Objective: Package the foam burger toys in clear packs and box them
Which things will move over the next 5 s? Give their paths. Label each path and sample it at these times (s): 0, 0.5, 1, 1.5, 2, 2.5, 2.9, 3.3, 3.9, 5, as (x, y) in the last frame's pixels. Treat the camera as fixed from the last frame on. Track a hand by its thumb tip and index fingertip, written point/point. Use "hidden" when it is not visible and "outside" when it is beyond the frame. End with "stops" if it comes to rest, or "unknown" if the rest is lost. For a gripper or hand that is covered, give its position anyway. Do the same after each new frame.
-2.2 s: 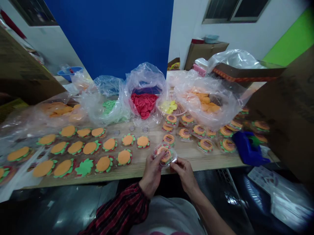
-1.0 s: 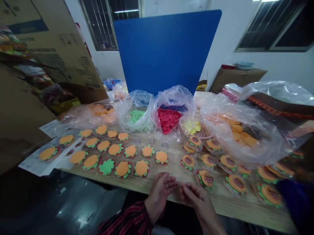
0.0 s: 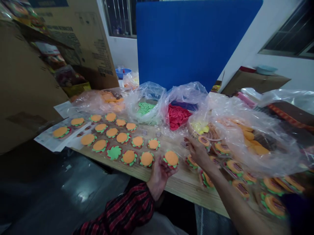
foam burger in clear pack: (171, 159) (172, 165) (176, 168) (185, 184) (181, 184) (178, 180) (187, 201) (189, 189) (188, 191) (194, 192)
left hand: (161, 154)/(164, 161) (164, 156)/(171, 157) (179, 165)/(180, 162) (191, 186)/(192, 178) (187, 181)/(187, 176) (184, 177)/(184, 175) (194, 206)/(194, 195) (198, 203)/(192, 186) (197, 204)/(193, 190) (204, 209)/(199, 189)
right hand: (190, 144)/(183, 138) (184, 161)/(178, 149) (186, 175)/(183, 165) (189, 169)/(190, 175) (190, 167)/(189, 173) (192, 179)/(192, 190) (188, 183)/(188, 184) (199, 177)/(200, 183) (196, 178)/(197, 185) (203, 183)/(202, 187)

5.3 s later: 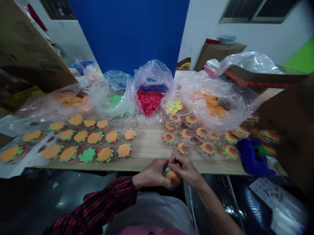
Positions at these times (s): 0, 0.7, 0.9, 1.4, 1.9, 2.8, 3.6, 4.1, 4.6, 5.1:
foam burger in clear pack: (172, 177) (175, 188) (174, 189) (169, 185) (160, 204) (161, 183) hidden hidden (158, 155) (159, 151)
left hand: (174, 184)/(180, 171) (178, 196)/(179, 184) (177, 198)/(176, 185) (165, 173)/(172, 177) (163, 187)/(159, 189) (159, 166)/(156, 172) unknown
right hand: (169, 164)/(171, 167) (176, 170)/(177, 177) (175, 171)/(176, 178) (180, 204)/(167, 166) (163, 197)/(165, 193) (167, 189)/(165, 178) (283, 169)/(279, 173) (276, 164)/(273, 166) (275, 175)/(274, 180) (168, 161)/(169, 166)

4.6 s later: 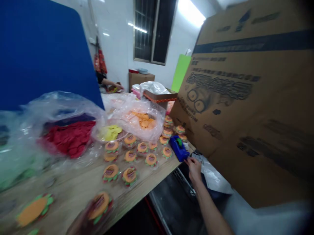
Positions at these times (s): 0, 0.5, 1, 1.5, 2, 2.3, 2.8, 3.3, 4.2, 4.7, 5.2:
foam burger in clear pack: (100, 207) (93, 205) (76, 210) (75, 194) (82, 174) stops
foam burger in clear pack: (33, 211) (33, 211) (33, 211) (33, 211) (33, 211) (37, 211) (38, 215) (55, 227) (64, 233) (60, 231) (67, 225)
left hand: (99, 200)/(102, 195) (89, 200)/(90, 198) (69, 207)/(70, 204) (49, 221)/(66, 219) outside outside outside outside/(41, 224) outside/(58, 224) (41, 224)/(61, 217) (45, 232)/(54, 224)
right hand: (189, 157)/(191, 161) (105, 212)/(108, 219) (99, 205)/(103, 205) (71, 206)/(81, 206) (44, 187)/(49, 192) (47, 183)/(45, 184) (46, 185)/(55, 182) (76, 212)/(72, 203) (70, 190)/(72, 186) (78, 225)/outside (87, 197)/(92, 201)

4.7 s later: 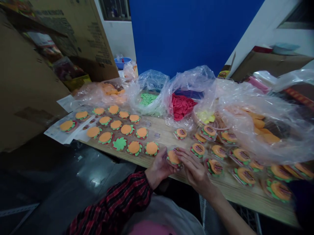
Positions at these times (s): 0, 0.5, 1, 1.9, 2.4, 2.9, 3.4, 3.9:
foam burger in clear pack: (174, 157) (174, 157) (179, 170) (176, 167) (178, 167) (184, 184) (186, 189) (185, 176)
left hand: (169, 146)/(177, 151) (173, 153)/(174, 151) (184, 170)/(185, 164) (182, 167)/(183, 158) (186, 168)/(185, 162) (192, 192)/(192, 181) (189, 194)/(190, 184) (192, 183)/(189, 170)
right hand: (186, 165)/(178, 156) (191, 153)/(191, 159) (181, 154)/(182, 161) (188, 158)/(187, 166) (190, 168)/(189, 179) (183, 169)/(185, 175) (183, 176)/(185, 178) (194, 165)/(195, 171)

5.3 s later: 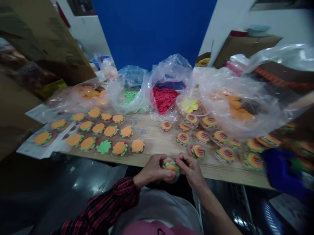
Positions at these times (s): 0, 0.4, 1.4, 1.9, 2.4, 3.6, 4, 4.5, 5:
foam burger in clear pack: (170, 170) (174, 163) (174, 153) (169, 150) (161, 143) (164, 126) stops
foam burger in clear pack: (137, 146) (137, 146) (137, 146) (137, 146) (137, 146) (137, 146) (143, 146) (146, 146) (155, 153)
left hand: (175, 176)/(170, 169) (183, 155)/(181, 152) (178, 148)/(177, 147) (171, 149)/(171, 147) (161, 139)/(160, 138) (133, 153)/(134, 155) (132, 144)/(135, 150) (141, 143)/(145, 142) (154, 152)/(154, 147)
right hand: (175, 159)/(177, 166) outside/(313, 196) (259, 182)/(260, 184) (175, 159)/(175, 167) (167, 148)/(170, 157) (149, 130)/(146, 128) (157, 135)/(151, 127) (155, 159)/(141, 153) (161, 144)/(162, 151)

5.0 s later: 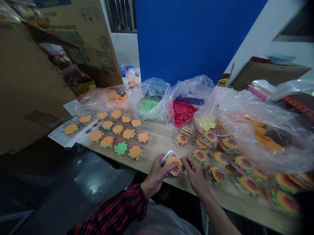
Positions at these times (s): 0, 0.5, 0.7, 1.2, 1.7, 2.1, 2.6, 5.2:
foam burger in clear pack: (172, 166) (180, 179) (180, 180) (181, 191) (183, 189) (183, 187) (185, 184) (197, 173)
left hand: (176, 165)/(174, 159) (185, 181)/(188, 172) (187, 183)/(187, 171) (186, 193)/(186, 186) (189, 195)/(185, 187) (191, 194)/(186, 184) (192, 196)/(188, 183) (201, 165)/(199, 165)
right hand: (182, 158)/(182, 165) (185, 163)/(186, 169) (186, 165)/(188, 173) (179, 173)/(181, 178) (182, 176)/(184, 179) (186, 174)/(188, 179) (192, 174)/(195, 181) outside

